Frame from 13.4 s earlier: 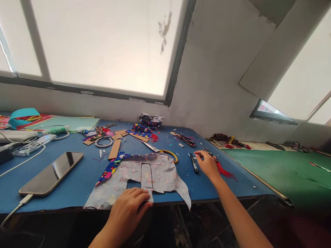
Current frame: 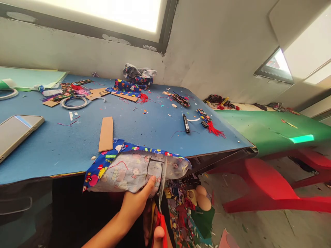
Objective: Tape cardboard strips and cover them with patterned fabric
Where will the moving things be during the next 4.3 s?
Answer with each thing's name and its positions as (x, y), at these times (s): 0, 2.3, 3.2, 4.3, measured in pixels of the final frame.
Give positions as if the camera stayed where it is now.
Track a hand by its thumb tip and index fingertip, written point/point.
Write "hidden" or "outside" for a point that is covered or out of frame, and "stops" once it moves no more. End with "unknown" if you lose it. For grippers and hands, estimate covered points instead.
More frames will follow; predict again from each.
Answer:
blue patterned fabric with pale marked reverse: (136, 169) (95, 180) (68, 191) (68, 190)
scissors with red and yellow handles: (159, 208) (149, 203) (127, 219) (126, 218)
left hand: (154, 177)/(154, 171) (122, 182)/(119, 183) (93, 193)/(98, 177) (94, 189)/(100, 177)
right hand: (143, 213)/(142, 204) (153, 222)/(147, 224) outside/(119, 234) (136, 247)/(119, 236)

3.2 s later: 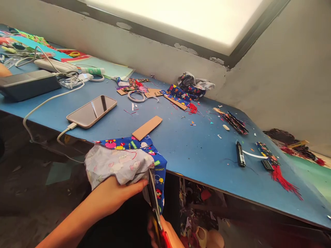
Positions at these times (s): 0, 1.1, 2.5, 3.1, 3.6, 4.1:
left hand: (147, 177)/(146, 163) (148, 174)/(148, 165) (151, 173)/(152, 165) (151, 174)/(152, 165) (151, 176)/(154, 169) (152, 177)/(155, 170)
right hand: outside/(143, 223) outside/(141, 224) (153, 239)/(138, 229) outside/(140, 231) (147, 240)/(136, 224) (141, 221)/(136, 216)

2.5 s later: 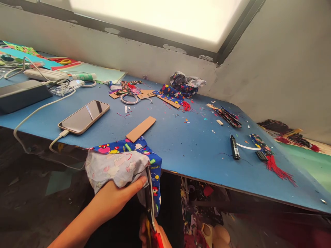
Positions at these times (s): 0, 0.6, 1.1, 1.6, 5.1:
blue patterned fabric with pale marked reverse: (125, 167) (124, 167) (124, 167) (124, 167) (162, 139)
left hand: (145, 174)/(147, 167) (145, 175)/(147, 167) (145, 177)/(149, 170) (146, 178)/(150, 171) (168, 160)/(167, 164)
right hand: (151, 241)/(137, 232) outside/(139, 234) (145, 242)/(136, 228) (140, 224)/(136, 219) unknown

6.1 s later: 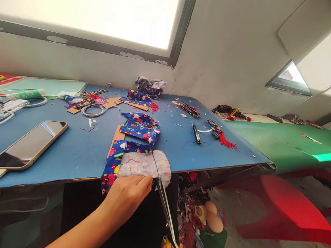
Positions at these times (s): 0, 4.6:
scissors with red and yellow handles: (168, 220) (161, 220)
left hand: (148, 182)/(150, 186) (158, 194)/(161, 198)
right hand: (213, 203)/(204, 210) (147, 232)/(141, 227)

